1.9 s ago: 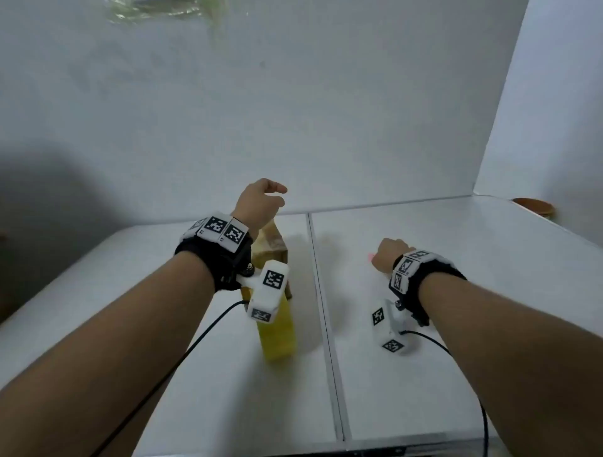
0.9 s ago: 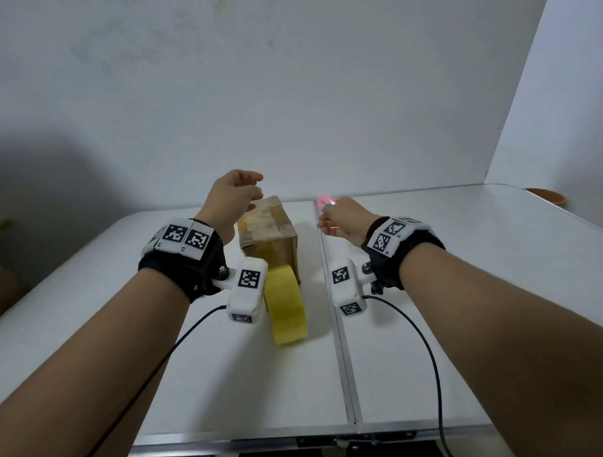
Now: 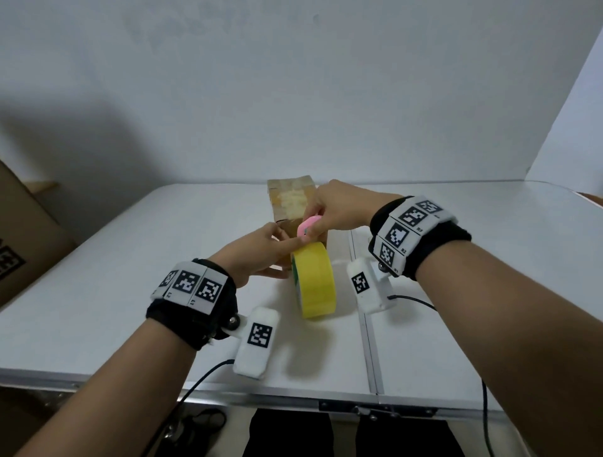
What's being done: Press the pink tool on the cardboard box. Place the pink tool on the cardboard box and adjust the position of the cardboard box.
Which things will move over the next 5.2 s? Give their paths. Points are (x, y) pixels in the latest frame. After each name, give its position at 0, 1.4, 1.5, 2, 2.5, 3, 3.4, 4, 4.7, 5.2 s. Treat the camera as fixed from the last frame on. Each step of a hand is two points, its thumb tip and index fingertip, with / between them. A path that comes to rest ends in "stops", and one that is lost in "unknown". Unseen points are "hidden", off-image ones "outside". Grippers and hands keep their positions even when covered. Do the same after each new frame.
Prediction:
pink oval cutter: (309, 227) (306, 238) (305, 239) (308, 238) (308, 240) (315, 245) (313, 243) (295, 190) (287, 195) (293, 198)
yellow tape roll: (313, 279) (316, 287) (316, 287) (312, 288) (313, 287) (309, 291) (306, 298) (252, 265) (240, 244) (246, 246)
left hand: (312, 237)/(292, 244) (313, 247)/(319, 258) (313, 245)/(319, 258) (308, 249)/(318, 258) (309, 250)/(318, 256) (308, 254)/(318, 259) (302, 257)/(313, 260) (254, 237)/(258, 229) (240, 218)/(241, 211) (268, 194)/(252, 206)
right hand: (302, 236)/(305, 232) (298, 242)/(301, 241) (294, 240)/(300, 240) (305, 244)/(321, 247) (298, 242)/(308, 241) (313, 247)/(313, 242) (319, 246)/(321, 246) (293, 195)/(299, 203) (293, 188)/(299, 195) (294, 178)/(315, 188)

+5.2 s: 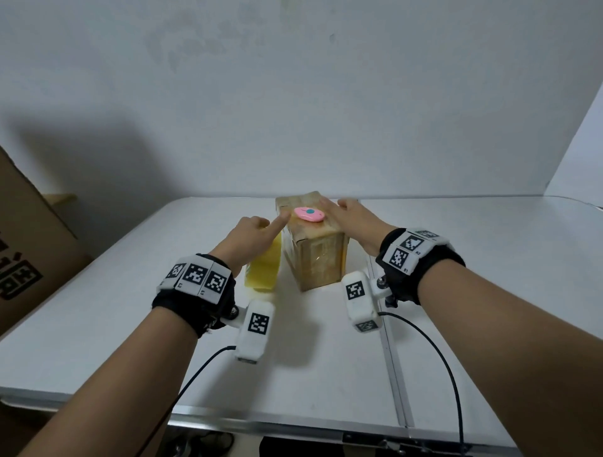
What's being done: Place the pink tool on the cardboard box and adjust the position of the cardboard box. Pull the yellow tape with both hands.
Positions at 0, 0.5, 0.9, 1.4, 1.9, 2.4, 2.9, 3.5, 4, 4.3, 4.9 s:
yellow tape roll: (265, 264) (272, 263) (273, 263) (273, 263) (274, 262) (274, 262) (274, 262) (243, 258) (289, 210) (374, 219) (389, 263)
small cardboard box: (314, 241) (322, 242) (322, 242) (319, 242) (318, 241) (317, 242) (319, 240) (333, 235) stops
left hand: (287, 211)/(268, 222) (308, 230)/(276, 221) (310, 230)/(276, 221) (309, 232)/(276, 223) (309, 230)/(277, 221) (310, 230)/(277, 221) (310, 229)/(278, 221) (246, 223)/(253, 218) (299, 163)/(298, 146) (383, 176)/(380, 156) (397, 235)/(390, 212)
right hand: (313, 194)/(331, 204) (322, 252)/(328, 231) (321, 267)/(328, 231) (307, 261)/(318, 230) (309, 270)/(322, 232) (312, 274)/(323, 235) (335, 266)/(331, 235) (343, 275)/(335, 227) (373, 241)/(354, 223) (418, 222)/(398, 214) (399, 227)/(399, 231)

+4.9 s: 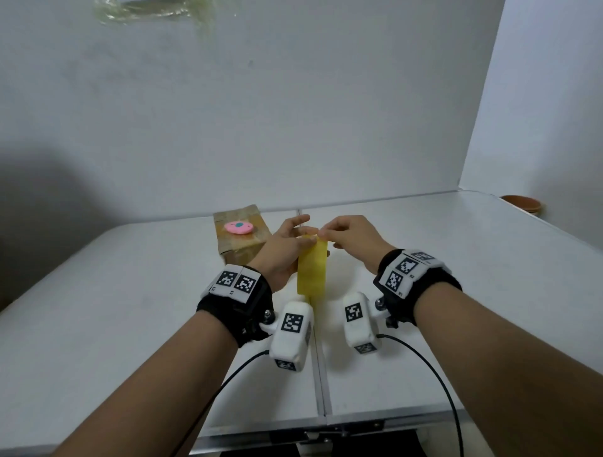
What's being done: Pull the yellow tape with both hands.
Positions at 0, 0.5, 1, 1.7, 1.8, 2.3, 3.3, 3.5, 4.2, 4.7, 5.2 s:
yellow tape roll: (312, 266) (313, 268) (312, 269) (311, 268) (312, 270) (316, 271) (311, 270) (312, 270) (314, 272) (316, 274) (350, 251)
left hand: (315, 239)/(310, 219) (317, 242)/(306, 221) (313, 243)/(303, 230) (311, 233)/(305, 217) (306, 228)/(303, 215) (298, 230)/(291, 226) (304, 227)/(306, 227) (303, 229)/(306, 232) (304, 234)/(304, 238) (294, 242)/(300, 245) (286, 212)/(298, 209)
right hand: (318, 231)/(319, 236) (322, 232)/(321, 236) (315, 230)/(316, 233) (320, 226)/(315, 225) (320, 226)/(316, 225) (318, 226)/(324, 220) (312, 234)/(311, 232) (309, 234)/(312, 235) (310, 243)/(313, 240) (306, 240)/(316, 260) (345, 249)/(354, 245)

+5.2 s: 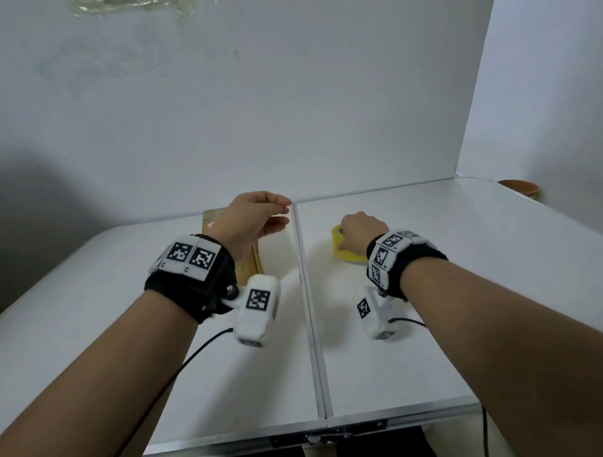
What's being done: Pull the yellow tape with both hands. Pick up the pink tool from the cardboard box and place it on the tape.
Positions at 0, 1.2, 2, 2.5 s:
pink oval cutter: (210, 224) (179, 226) (224, 186) (355, 211)
yellow tape roll: (347, 245) (359, 241) stops
left hand: (278, 208)/(290, 205) (153, 245)/(160, 233) (196, 204)/(211, 192) (294, 205)/(307, 197)
right hand: (341, 244)/(351, 239) (213, 231)/(230, 232) (249, 182)/(269, 196) (349, 217)/(359, 220)

